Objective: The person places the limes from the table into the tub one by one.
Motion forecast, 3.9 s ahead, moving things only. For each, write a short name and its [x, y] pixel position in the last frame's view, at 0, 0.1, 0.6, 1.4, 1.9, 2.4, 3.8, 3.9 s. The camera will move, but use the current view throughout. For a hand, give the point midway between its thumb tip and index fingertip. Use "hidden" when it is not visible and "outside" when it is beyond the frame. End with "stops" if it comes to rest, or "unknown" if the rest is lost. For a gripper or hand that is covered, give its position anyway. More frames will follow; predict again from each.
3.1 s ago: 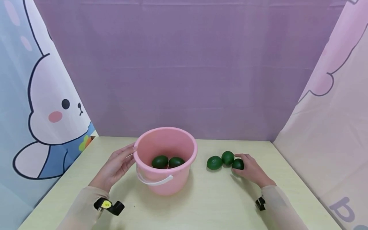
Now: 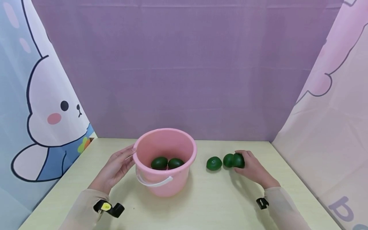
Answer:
green lime: [238, 160] [238, 160] [237, 156] [232, 150] [226, 147] [222, 145] [206, 138] [205, 138]
right hand: [234, 160] [234, 159] [232, 156] [228, 150] [223, 148] [219, 147] [202, 140] [200, 140]

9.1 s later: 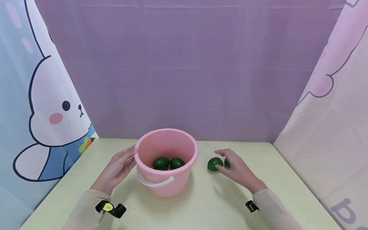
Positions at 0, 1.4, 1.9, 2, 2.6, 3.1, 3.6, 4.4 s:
right hand: [214, 160] [227, 160] stops

